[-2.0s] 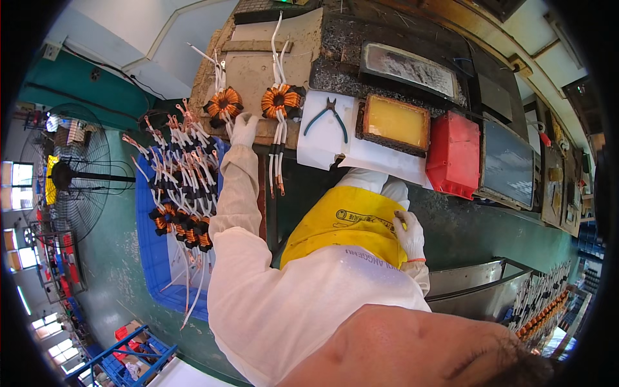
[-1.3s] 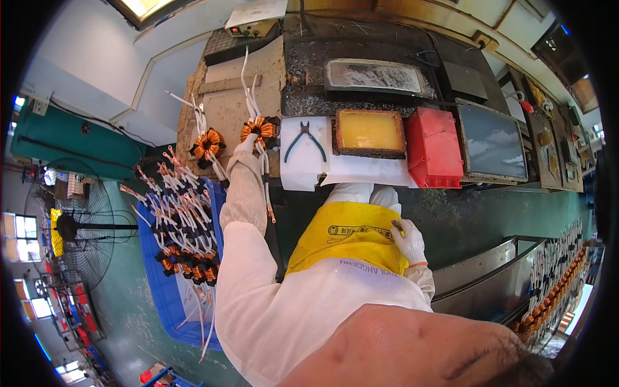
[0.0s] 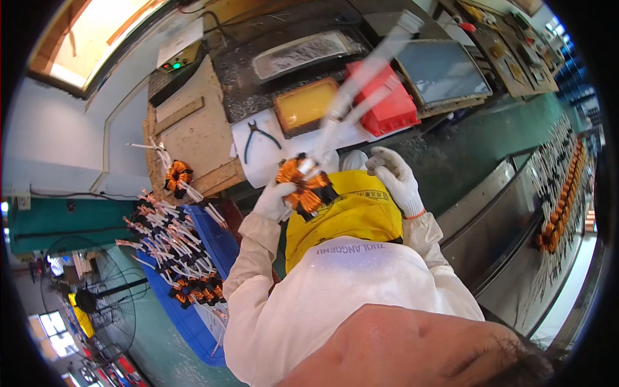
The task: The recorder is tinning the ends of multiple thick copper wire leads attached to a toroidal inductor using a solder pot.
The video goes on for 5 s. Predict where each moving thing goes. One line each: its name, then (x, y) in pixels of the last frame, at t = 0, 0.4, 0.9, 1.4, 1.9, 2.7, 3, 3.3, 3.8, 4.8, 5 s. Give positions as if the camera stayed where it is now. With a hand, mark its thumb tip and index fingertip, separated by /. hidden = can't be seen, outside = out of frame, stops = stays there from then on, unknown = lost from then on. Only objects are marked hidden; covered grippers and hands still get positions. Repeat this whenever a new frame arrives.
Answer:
copper toroidal inductor with white leads: (305, 184) (355, 204) (351, 199) (349, 199) (352, 200) (374, 200) (381, 194) (385, 198) (384, 180) (380, 188) (379, 191)
left hand: (290, 187)/(295, 165) (352, 201)/(344, 190) (348, 193)/(341, 189) (347, 192)/(341, 189) (348, 193)/(340, 188) (371, 212)/(366, 186) (375, 205)/(378, 182) (377, 211)/(384, 192) (345, 222)/(342, 216) (314, 173)/(320, 168) (312, 168)/(319, 170)
right hand: (380, 168)/(375, 155) (412, 188)/(408, 190) (406, 191)/(400, 192) (399, 187)/(396, 192) (417, 179)/(411, 184) (373, 212)/(371, 184) (377, 208)/(378, 178) (379, 208)/(384, 185) (387, 191)/(389, 168) (384, 199)/(387, 177) (384, 201)/(387, 180)

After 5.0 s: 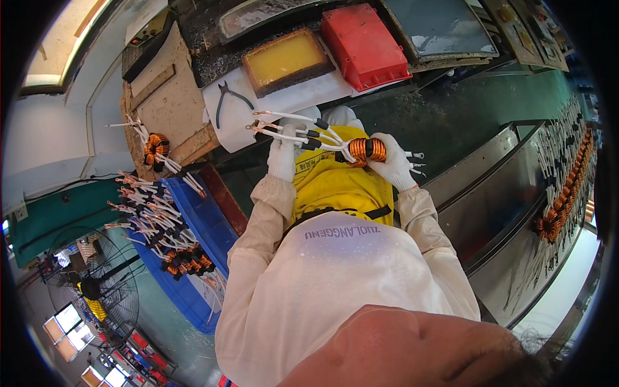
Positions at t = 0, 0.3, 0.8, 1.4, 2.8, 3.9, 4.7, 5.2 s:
copper toroidal inductor with white leads: (366, 151) (368, 154) (363, 152) (354, 155) (357, 153) (358, 155) (369, 153) (389, 65)
left hand: (289, 128)/(298, 128) (289, 124)/(303, 126) (274, 141)/(280, 140) (249, 146)/(251, 131) (255, 170)/(252, 153) (246, 159)/(253, 150) (338, 162)/(341, 153) (296, 147)/(295, 129)
right hand: (371, 162)/(374, 139) (373, 166)/(376, 143) (370, 163)/(372, 140) (365, 164)/(362, 143) (367, 162)/(365, 140) (368, 163)/(364, 142) (375, 163)/(378, 141) (402, 78)/(399, 48)

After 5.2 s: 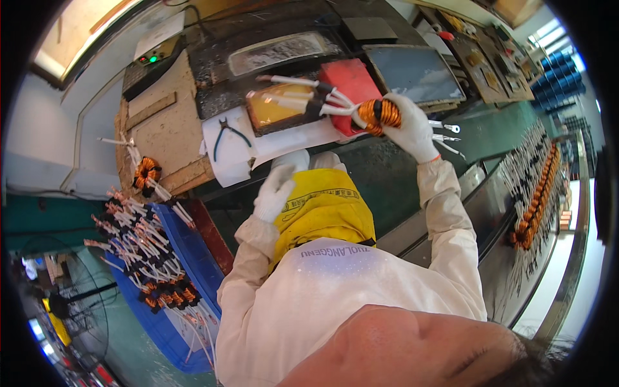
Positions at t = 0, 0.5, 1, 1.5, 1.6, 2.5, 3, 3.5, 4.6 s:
copper toroidal inductor with white leads: (378, 114) (369, 83) (374, 86) (366, 86) (364, 86) (358, 80) (362, 82) stops
left hand: (290, 185)/(290, 169) (185, 251)/(159, 246) (189, 252)/(175, 251) (183, 259)/(177, 263) (183, 261)/(178, 264) (315, 91)/(315, 82) (316, 93)/(312, 85) (324, 95)/(319, 86) (337, 89)/(332, 84)
right hand: (388, 125)/(388, 99) (378, 85)/(374, 64) (386, 87)/(377, 65) (378, 92)/(370, 68) (377, 91)/(369, 68) (367, 90)/(364, 66) (370, 90)/(367, 66) stops

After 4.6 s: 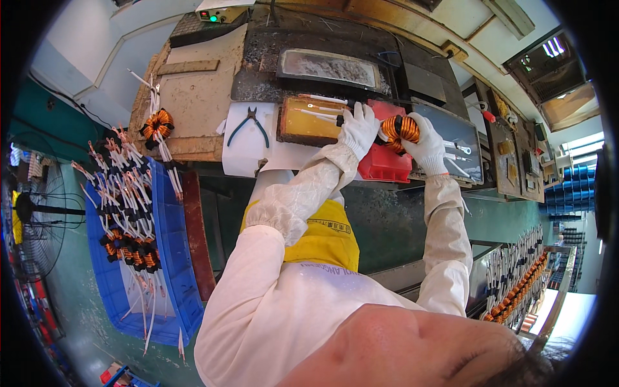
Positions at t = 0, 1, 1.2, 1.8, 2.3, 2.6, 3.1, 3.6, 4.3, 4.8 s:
left hand: (371, 127)/(369, 120) (372, 130)/(370, 123) (372, 131)/(369, 125) (372, 131)/(369, 127) (373, 132)/(368, 126) (373, 132)/(369, 126) (374, 130)/(371, 124) (374, 125)/(373, 121) (375, 113)/(374, 111) (375, 110)/(374, 107)

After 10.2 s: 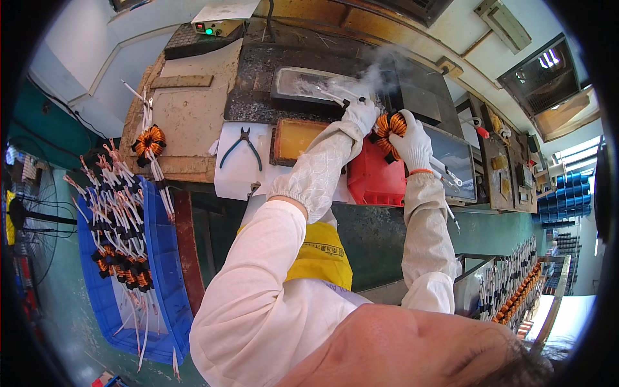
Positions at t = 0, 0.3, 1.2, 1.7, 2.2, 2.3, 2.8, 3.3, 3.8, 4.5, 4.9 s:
copper toroidal inductor with white leads: (390, 129) (390, 129) (392, 138) (392, 138) (401, 145) (406, 149) (404, 153) stops
left hand: (370, 118)/(369, 113) (369, 121)/(371, 114) (376, 123)/(374, 119) (287, 161)/(291, 147) (163, 206)/(141, 193) (165, 207)/(143, 189) (159, 209)/(138, 189) unknown
right hand: (394, 135)/(403, 113) (394, 135)/(403, 114) (395, 146)/(408, 123) (392, 145)/(407, 125) (401, 148)/(416, 134) (404, 152)/(420, 140) (397, 158)/(421, 155) (390, 158)/(414, 157) (394, 159)/(419, 158) stops

